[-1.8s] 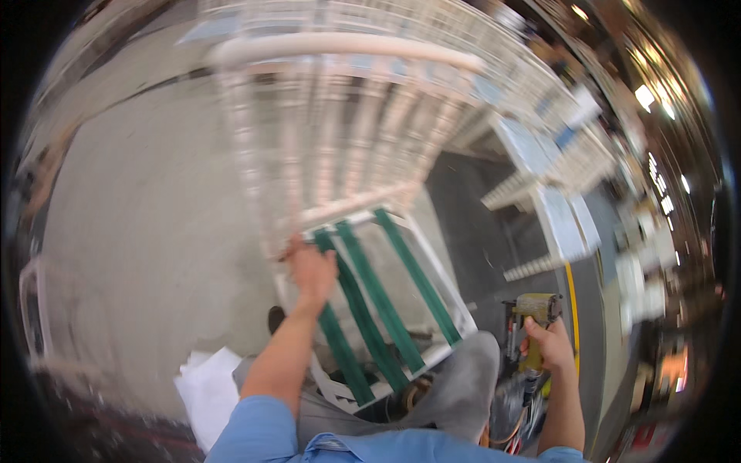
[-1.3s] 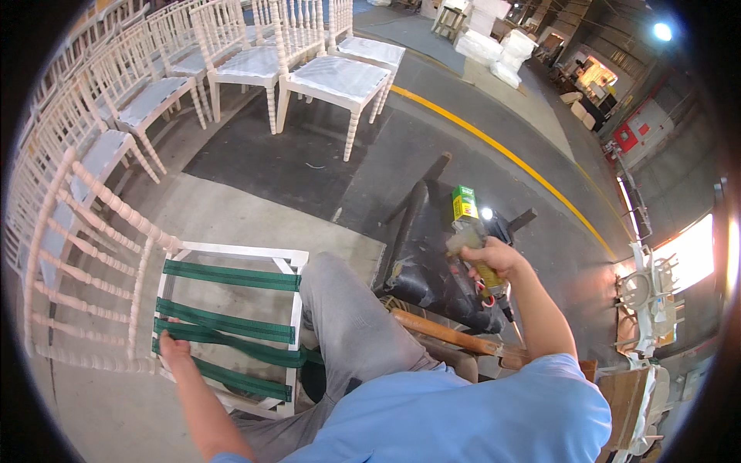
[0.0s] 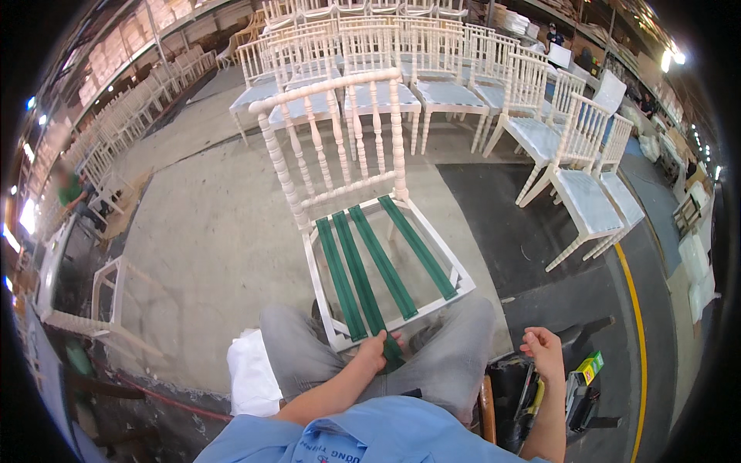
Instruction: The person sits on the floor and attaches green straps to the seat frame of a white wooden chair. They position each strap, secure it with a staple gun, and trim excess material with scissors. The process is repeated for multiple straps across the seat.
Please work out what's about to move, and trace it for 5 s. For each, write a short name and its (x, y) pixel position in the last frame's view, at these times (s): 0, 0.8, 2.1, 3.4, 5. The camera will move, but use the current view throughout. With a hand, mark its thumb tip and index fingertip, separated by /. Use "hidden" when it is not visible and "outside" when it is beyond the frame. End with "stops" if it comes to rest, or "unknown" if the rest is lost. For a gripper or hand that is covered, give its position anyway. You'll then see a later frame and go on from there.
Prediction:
long green webbing strap: (361, 280) (367, 270) (366, 248) (359, 265) (362, 264)
left hand: (383, 327)/(393, 328) (399, 333)/(408, 336) (394, 319)/(393, 290) (375, 335)/(383, 340) (370, 307)/(379, 303)
right hand: (528, 333)/(525, 332) (385, 324)/(389, 332) (396, 310)/(382, 319) (387, 302)/(374, 308) (421, 319)/(418, 325)

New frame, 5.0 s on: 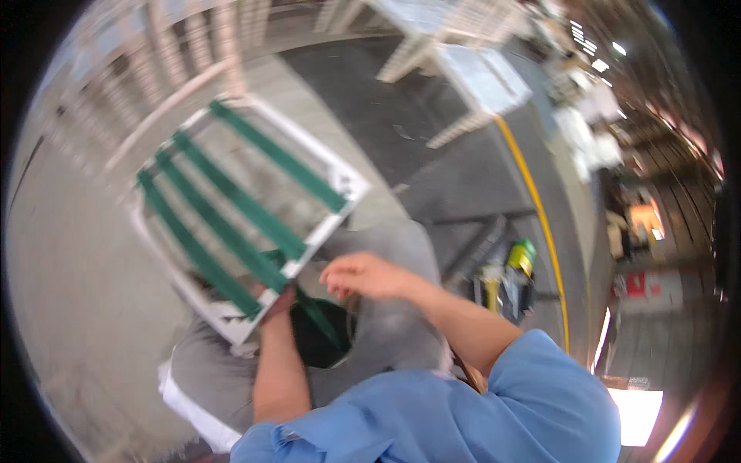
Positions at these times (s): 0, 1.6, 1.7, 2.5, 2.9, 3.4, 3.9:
yellow pneumatic staple gun: (490, 286) (332, 283) (330, 282) (325, 291) (356, 278) (381, 297) (446, 286)
left hand: (255, 267)/(263, 256) (264, 256)/(275, 250) (264, 255)/(275, 249) (273, 253)/(281, 252) (296, 280)/(303, 284) (338, 316)/(374, 305) (442, 310)/(459, 300)
right hand: (338, 273)/(335, 278) (295, 290)/(306, 281) (294, 290)/(306, 281) (291, 299)/(304, 291) (329, 281)/(332, 274) (410, 267)/(363, 268) (469, 248)/(433, 263)

